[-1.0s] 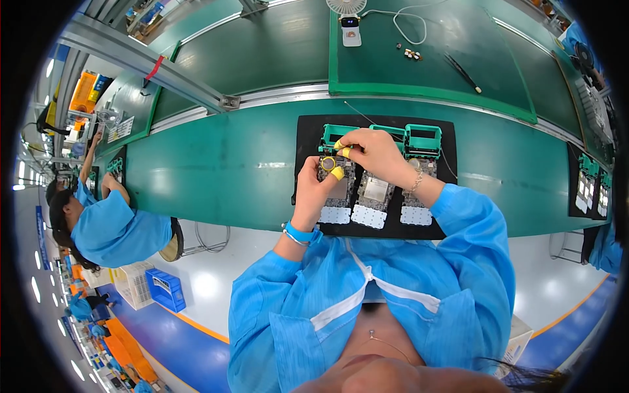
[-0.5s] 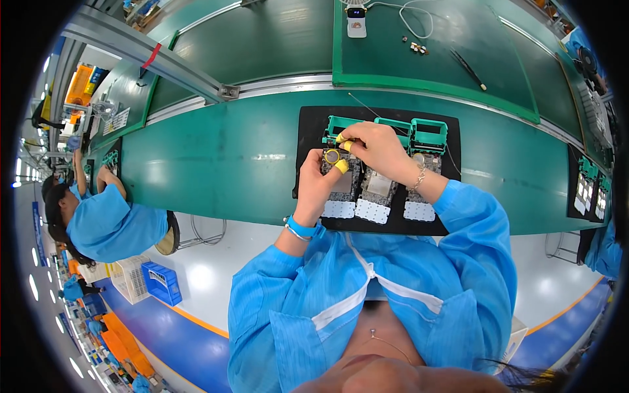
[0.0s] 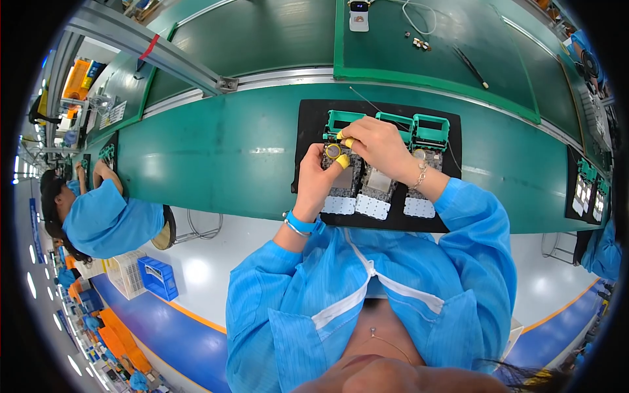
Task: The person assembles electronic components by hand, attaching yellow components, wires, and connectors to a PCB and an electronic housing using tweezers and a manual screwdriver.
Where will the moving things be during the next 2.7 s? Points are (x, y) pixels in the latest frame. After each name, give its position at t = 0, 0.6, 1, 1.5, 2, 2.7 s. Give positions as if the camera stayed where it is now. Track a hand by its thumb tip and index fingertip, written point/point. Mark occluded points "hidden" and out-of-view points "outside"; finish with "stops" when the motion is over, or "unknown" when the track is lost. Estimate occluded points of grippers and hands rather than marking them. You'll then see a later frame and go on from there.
circuit board with green housing and white keypad: (342, 168) (343, 169) (344, 170) (342, 169) (335, 171) (326, 171)
left hand: (344, 159)/(335, 151) (345, 164)/(338, 153) (347, 162)/(338, 154) (342, 158)/(334, 157) (335, 163)/(327, 159) (384, 183)/(375, 149)
right hand: (349, 142)/(346, 135) (352, 147)/(346, 140) (354, 146)/(350, 139) (352, 148)/(345, 141) (414, 49)/(409, 39) (403, 47)/(401, 38)

